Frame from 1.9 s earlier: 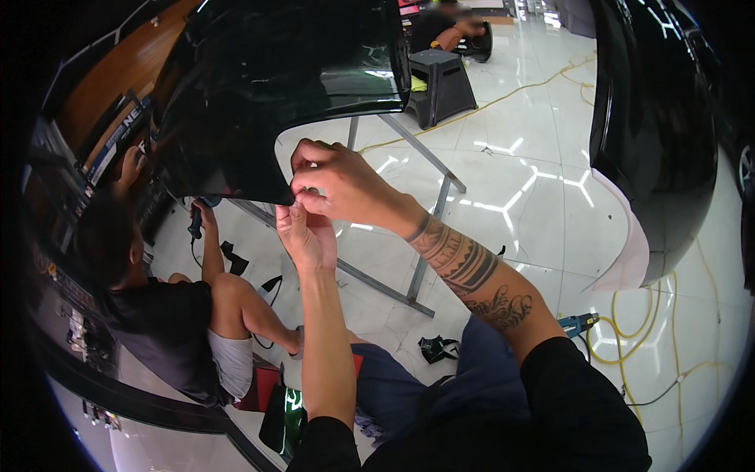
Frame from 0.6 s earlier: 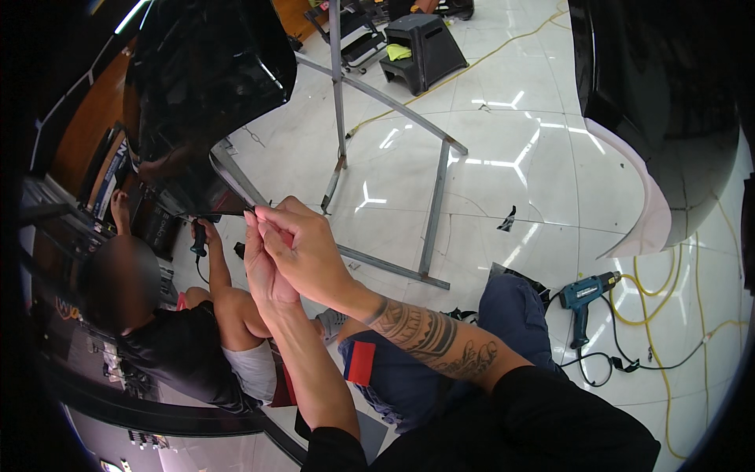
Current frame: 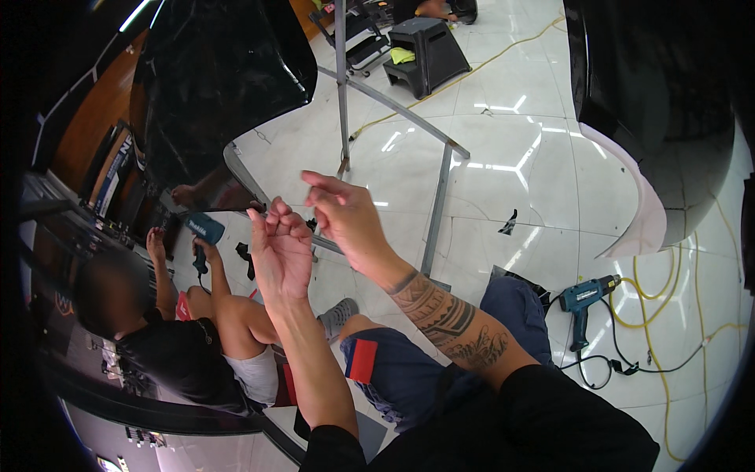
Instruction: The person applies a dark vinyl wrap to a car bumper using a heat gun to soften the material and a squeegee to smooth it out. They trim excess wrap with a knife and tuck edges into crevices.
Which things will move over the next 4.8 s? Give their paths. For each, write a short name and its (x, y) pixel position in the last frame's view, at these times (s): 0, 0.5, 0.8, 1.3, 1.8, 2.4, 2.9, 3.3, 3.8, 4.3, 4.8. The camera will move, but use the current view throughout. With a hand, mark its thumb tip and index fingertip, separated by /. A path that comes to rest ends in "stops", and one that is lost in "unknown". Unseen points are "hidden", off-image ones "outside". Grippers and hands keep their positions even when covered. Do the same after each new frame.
left hand: (248, 212)/(269, 208) (251, 210)/(266, 201) (260, 209)/(264, 206) (270, 238)/(275, 221) (399, 348)/(378, 333) (397, 345)/(381, 330) (243, 447)/(184, 426) outside/(165, 440) (290, 415)/(292, 412) (374, 441)/(375, 439) (427, 431)/(422, 428)
right hand: (312, 194)/(301, 181) (360, 231)/(351, 220) (372, 242)/(363, 230) (273, 216)/(288, 215) (283, 196)/(292, 203) (295, 192)/(317, 187) (408, 336)/(405, 320) (433, 318)/(433, 305) outside (445, 395)/(434, 391) (465, 371)/(456, 361)

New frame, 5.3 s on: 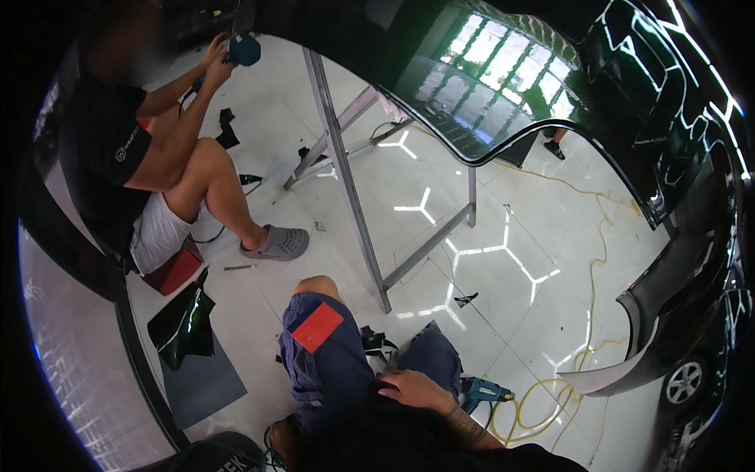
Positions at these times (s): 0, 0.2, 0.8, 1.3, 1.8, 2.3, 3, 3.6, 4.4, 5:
slim pen-like blade tool: hidden hidden hidden (290, 364) (406, 331) (420, 292) (550, 196) (520, 184) (513, 176) (511, 176)
left hand: (284, 423)/(281, 429) (288, 422)/(288, 430) (266, 431)/(263, 438) (281, 346)/(266, 350) (376, 321)/(376, 321) (401, 317)/(399, 313) (417, 178)/(424, 182) (466, 127)/(473, 122) (456, 124)/(466, 126) (458, 124)/(470, 127)
right hand: (380, 393)/(379, 381) (380, 391)/(379, 379) (376, 388)/(378, 381) (296, 382)/(304, 363) (406, 325)/(396, 330) (409, 294)/(405, 304) (525, 191)/(532, 179) (493, 171)/(504, 161) (491, 161)/(499, 148) (493, 159)/(497, 148)

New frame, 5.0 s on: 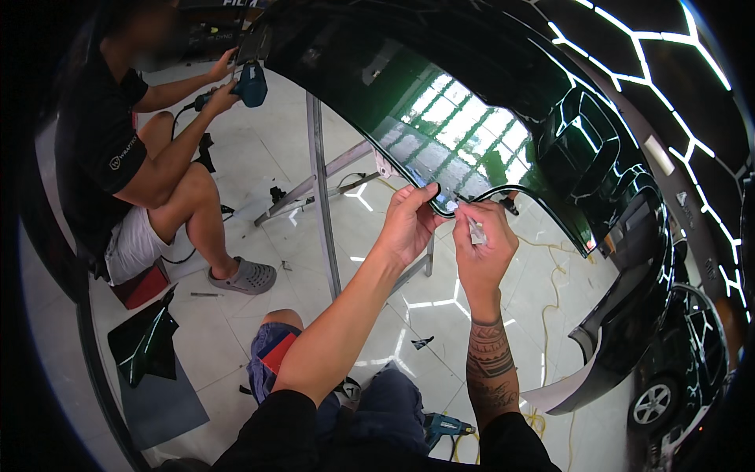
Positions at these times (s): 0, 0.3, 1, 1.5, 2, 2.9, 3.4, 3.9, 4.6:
slim pen-like blade tool: (473, 225) (473, 226) (473, 226) (470, 226) (469, 227) (475, 235) (451, 210) stops
left hand: (433, 182)/(442, 186) (431, 186)/(440, 182) (431, 185)/(441, 183) (432, 183)/(440, 187) (439, 183)/(440, 183) (407, 162)/(413, 169) (418, 174)/(414, 180) (409, 174)/(406, 187) (411, 173)/(410, 183)
right hand: (459, 212)/(464, 203) (459, 213)/(463, 206) (459, 213)/(462, 206) (454, 218)/(460, 208) (453, 217)/(459, 210) (464, 224)/(470, 215) (441, 204)/(444, 195) (442, 203)/(443, 200) (438, 203)/(441, 202)

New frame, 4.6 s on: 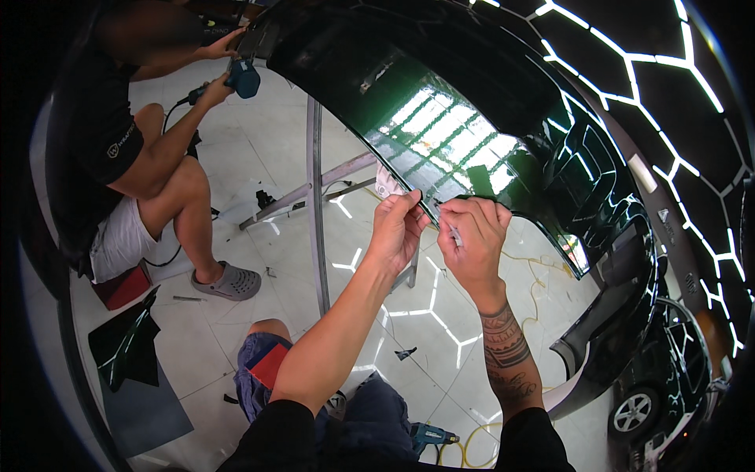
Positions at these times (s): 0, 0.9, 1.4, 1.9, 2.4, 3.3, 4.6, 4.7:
slim pen-like blade tool: (453, 229) (454, 230) (471, 236) (466, 228) stops
left hand: (415, 188)/(414, 199) (417, 186)/(414, 197) (423, 193)/(414, 197) (425, 184)/(428, 185) (434, 192)/(430, 188) (419, 187)/(428, 187) stops
right hand: (443, 220)/(448, 220) (443, 219)/(448, 219) (457, 226)/(463, 223) (457, 219)/(461, 216) stops

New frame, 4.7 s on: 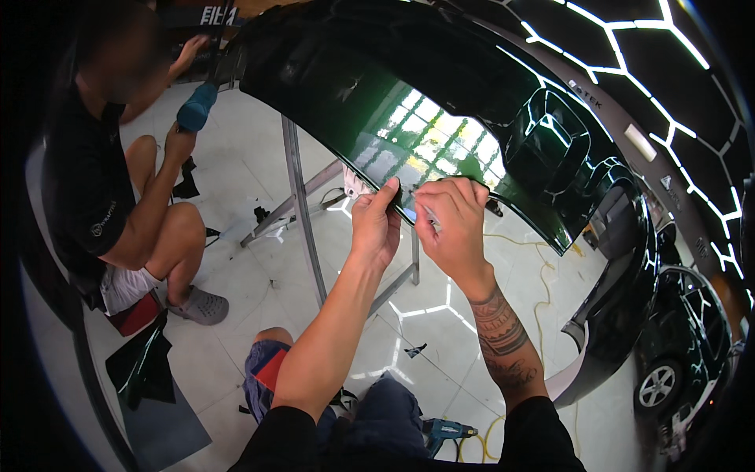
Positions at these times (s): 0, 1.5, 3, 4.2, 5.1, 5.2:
slim pen-like blade tool: (429, 215) (472, 226) (463, 222) stops
left hand: (393, 178)/(398, 178) (421, 180)/(414, 171) (417, 181)/(420, 179) (426, 189)/(422, 182) (411, 188)/(420, 189) (410, 187)/(419, 189)
right hand: (423, 207)/(426, 200) (464, 215)/(469, 217) (453, 214)/(455, 212) stops

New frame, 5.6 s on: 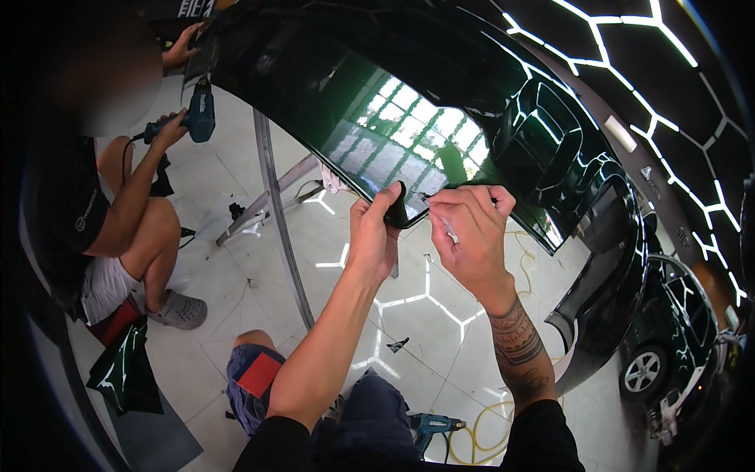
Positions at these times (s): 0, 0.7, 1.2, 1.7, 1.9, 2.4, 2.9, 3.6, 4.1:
slim pen-like blade tool: (447, 227) (473, 249) (475, 298) (468, 336) (462, 338) (460, 334) (463, 304) (462, 310) (457, 253)
left hand: (392, 185)/(402, 187) (408, 189)/(398, 175) (391, 215)/(375, 211) (363, 216)/(375, 173) (358, 214)/(386, 181) (368, 220)/(409, 202) (355, 195)/(369, 211) (393, 179)/(379, 178) (361, 172)/(374, 167)
right hand: (437, 218)/(440, 214) (459, 244)/(468, 240) (470, 301)/(476, 297) (458, 333)/(462, 328) (453, 335)/(457, 331) (450, 332)/(454, 329) (449, 304)/(450, 294) (450, 309)/(452, 299) (445, 246)/(451, 239)

